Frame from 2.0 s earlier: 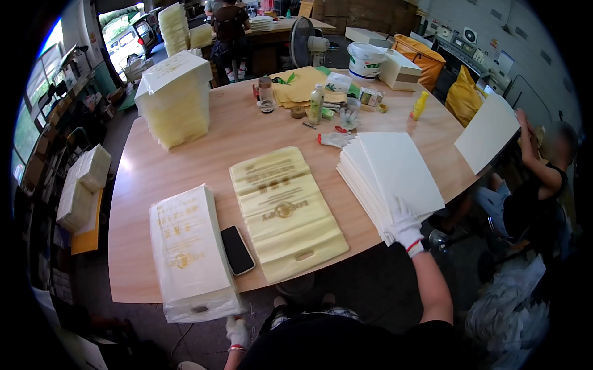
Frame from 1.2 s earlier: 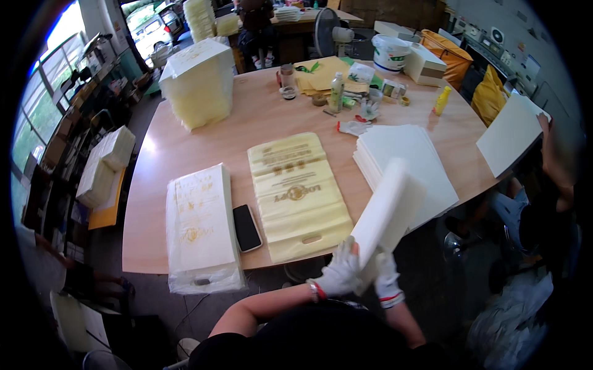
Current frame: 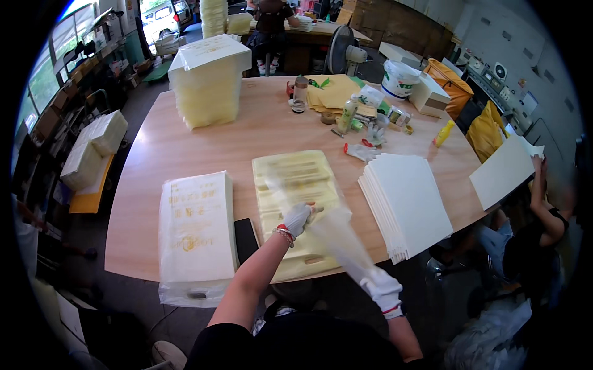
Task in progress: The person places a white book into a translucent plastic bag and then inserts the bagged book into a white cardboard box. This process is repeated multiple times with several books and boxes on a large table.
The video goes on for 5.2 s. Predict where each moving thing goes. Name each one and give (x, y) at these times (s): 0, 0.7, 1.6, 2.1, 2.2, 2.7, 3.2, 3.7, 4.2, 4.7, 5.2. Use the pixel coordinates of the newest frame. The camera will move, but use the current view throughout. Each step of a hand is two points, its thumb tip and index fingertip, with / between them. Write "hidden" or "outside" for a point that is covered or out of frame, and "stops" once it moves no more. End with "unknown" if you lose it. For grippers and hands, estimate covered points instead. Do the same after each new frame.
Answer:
white paper sheet: (348, 248) (316, 254) (308, 237) (224, 220) (193, 220) (198, 227) stops
translucent printed plastic bag: (310, 211) (311, 197) (310, 246) (225, 230) (194, 232) (197, 239) stops
white paper sheet: (411, 202) (411, 202) (411, 202) (411, 202) (411, 202) (411, 202) (412, 223) (383, 250) (370, 255) (355, 238) (341, 240)
translucent printed plastic bag: hidden (304, 213) (304, 213) (304, 213) (304, 213) (304, 213) (304, 213) (304, 213) (302, 212) (299, 216) (324, 208)
left hand: (316, 210)/(317, 206) (288, 229)/(284, 220) (273, 307)/(277, 304) (182, 295)/(192, 292) (164, 285)/(166, 278) (219, 320)/(221, 320) (366, 278)/(371, 274) (358, 301)/(358, 273) (316, 253)/(313, 253) (285, 210)/(288, 211) (363, 253)/(366, 242)
right hand: (365, 279)/(370, 271) (355, 237)/(362, 219) (356, 300)/(354, 286) (270, 268)/(265, 262) (241, 278)/(238, 275) (381, 263)/(392, 243) (396, 273)/(397, 269) (370, 281)/(368, 272) (369, 282)/(369, 273) (357, 258)/(356, 251) (347, 265)/(356, 260)

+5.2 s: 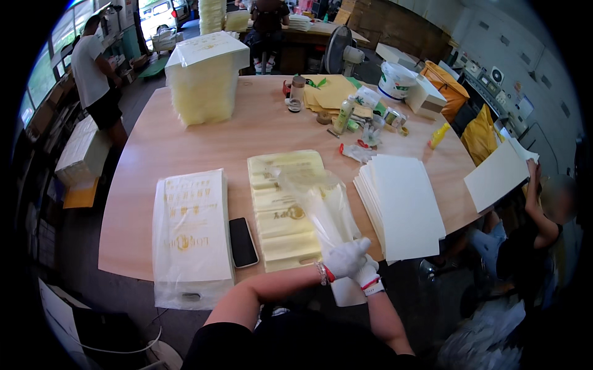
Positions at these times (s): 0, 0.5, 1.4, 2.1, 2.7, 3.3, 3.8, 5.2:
white paper sheet: (335, 240) (306, 252) (301, 242) (192, 226) stops
translucent printed plastic bag: (320, 209) (300, 199) (302, 252) (191, 239) stops
white paper sheet: (407, 205) (407, 205) (407, 205) (407, 205) (415, 200) (423, 213) (386, 250) (338, 237)
left hand: (358, 254)/(361, 243) (274, 232)/(271, 219) (274, 303)/(276, 302) (168, 306)/(167, 303) (256, 308)/(257, 305) (352, 277)/(352, 276) (351, 293)/(348, 267) (278, 209)/(282, 211)
right hand: (342, 266)/(351, 260) (346, 238)/(350, 216) (345, 283)/(341, 279) (277, 288)/(278, 272) (398, 249)/(400, 236) (404, 248)/(402, 243) (367, 278)/(370, 269) (342, 253)/(340, 246)

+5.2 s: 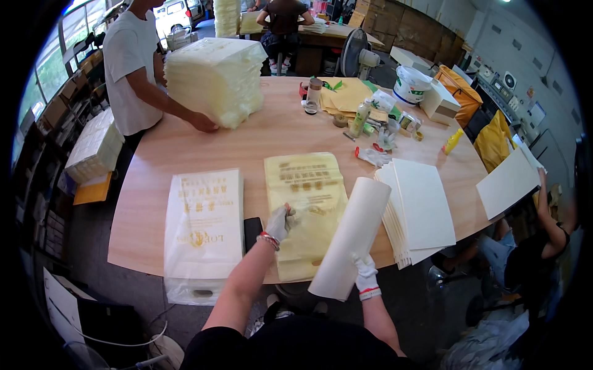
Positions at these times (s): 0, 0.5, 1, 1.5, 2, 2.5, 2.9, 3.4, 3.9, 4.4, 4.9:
white paper sheet: (352, 239) (348, 244) (323, 253) (327, 264) (321, 240) (205, 221) stops
translucent printed plastic bag: (309, 215) (335, 210) (322, 196) (325, 267) (320, 251) (204, 233) stops
white paper sheet: (423, 203) (423, 203) (423, 203) (423, 203) (423, 203) (423, 203) (423, 207) (408, 233) (396, 248) (367, 255) (373, 244)
left hand: (294, 209)/(298, 211) (372, 261)/(374, 245) (295, 236)/(289, 219) (295, 320)/(295, 316) (292, 298)/(294, 299) (166, 281)/(162, 277) (253, 307)/(253, 305) (378, 262)/(385, 265) (361, 296)/(359, 277) (330, 250)/(325, 250) (310, 212)/(312, 210)
right hand: (355, 255)/(354, 248) (365, 268)/(371, 259) (362, 244)/(366, 223) (354, 317)/(358, 295) (346, 282)/(342, 278) (236, 286)/(236, 281) (411, 246)/(424, 226) (384, 285)/(390, 278) (376, 278)/(383, 271) (373, 277)/(364, 264) (372, 270)/(372, 262)

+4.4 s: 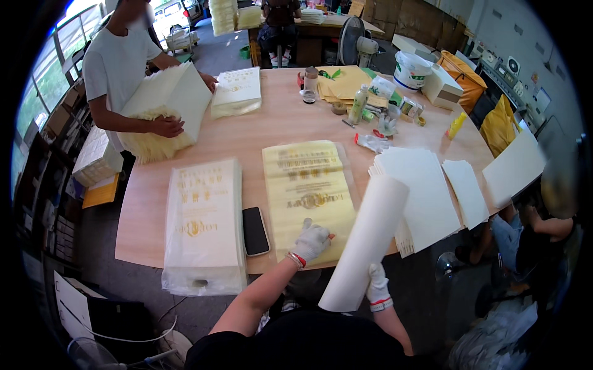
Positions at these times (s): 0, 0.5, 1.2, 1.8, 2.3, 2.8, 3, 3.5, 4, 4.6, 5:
white paper sheet: (367, 243) (374, 231) (326, 238) (325, 252) (319, 235) (201, 210) (206, 210) stops
translucent printed plastic bag: (309, 201) (314, 207) (327, 185) (325, 250) (320, 244) (200, 223) (206, 222) stops
white paper sheet: (423, 192) (423, 192) (423, 192) (423, 192) (423, 192) (423, 192) (423, 192) (430, 196) (405, 254) (386, 248) (329, 232)
left hand: (331, 238)/(326, 239) (310, 200)/(312, 198) (332, 241)/(337, 230) (291, 292)/(291, 282) (286, 292)/(291, 290) (175, 267)/(179, 269) (169, 278)/(170, 276) (285, 293)/(287, 290) (359, 275)/(363, 265) (322, 248)/(317, 246) (325, 243)/(318, 241)
right hand: (373, 266)/(365, 253) (373, 259)/(373, 251) (364, 229)/(370, 215) (366, 290)/(365, 271) (371, 283)/(369, 275) (240, 270)/(236, 268) (248, 277)/(248, 276) (417, 249)/(426, 228) (407, 274)/(407, 267) (377, 271)/(381, 262) (350, 249)/(344, 237)

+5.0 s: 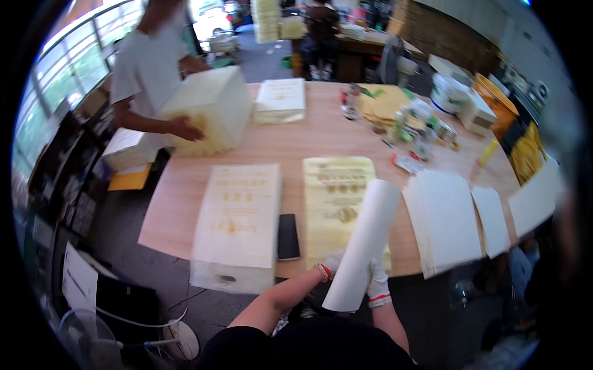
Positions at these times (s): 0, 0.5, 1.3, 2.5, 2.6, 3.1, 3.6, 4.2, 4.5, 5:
white paper sheet: (362, 244) (382, 257) (350, 264) (236, 212) stops
translucent printed plastic bag: (339, 213) (352, 207) (351, 209) (234, 223) stops
white paper sheet: (445, 218) (445, 218) (445, 218) (445, 218) (445, 218) (453, 217) (436, 253) (409, 265) (406, 266) (397, 248)
left hand: (354, 256)/(347, 254) (366, 225)/(368, 219) (320, 248)/(318, 240) (196, 262)/(198, 261) (191, 265)/(191, 262) (282, 302)/(283, 299) (395, 277)/(399, 274) (367, 285)/(367, 269) (351, 257)/(346, 256) (334, 217)/(337, 218)
right hand: (378, 264)/(373, 252) (397, 291)/(400, 285) (389, 263)/(396, 239) (268, 274)/(266, 271) (264, 274)/(265, 271) (432, 267)/(451, 244) (403, 296)/(406, 290) (396, 284)/(400, 277) (400, 287)/(404, 278) (394, 272)/(396, 262)

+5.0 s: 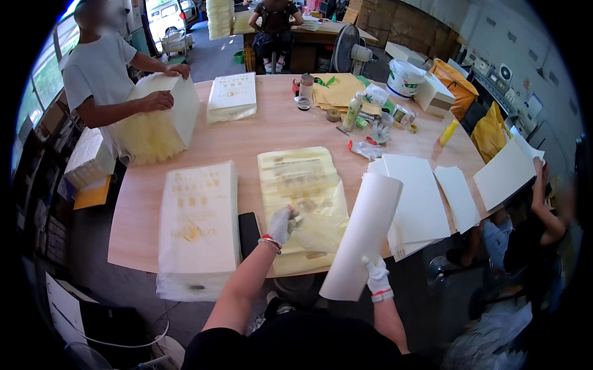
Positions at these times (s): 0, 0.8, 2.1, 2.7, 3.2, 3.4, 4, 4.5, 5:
white paper sheet: (362, 236) (323, 248) (238, 210) (200, 216) stops
translucent printed plastic bag: (306, 211) (310, 189) (238, 222) (200, 230) stops
white paper sheet: (418, 196) (418, 196) (418, 196) (418, 196) (416, 216) (390, 252) (379, 246) (344, 227) (351, 243)
translucent printed plastic bag: hidden hidden (312, 209) (312, 209) (312, 209) (312, 209) (306, 208) (300, 207) (333, 215)
left hand: (293, 211)/(297, 212) (299, 233)/(302, 224) (201, 285)/(206, 292) (223, 313)/(224, 312) (360, 266)/(366, 263) (357, 275)/(359, 272) (313, 254)/(310, 249) (291, 215)/(293, 216) (366, 253)/(373, 237)
right hand: (363, 259)/(364, 249) (356, 227)/(357, 211) (280, 266)/(274, 260) (384, 248)/(391, 228) (391, 259)/(394, 256) (397, 276)/(396, 271) (369, 270)/(373, 261) (349, 245)/(346, 237) (358, 262)/(357, 254)

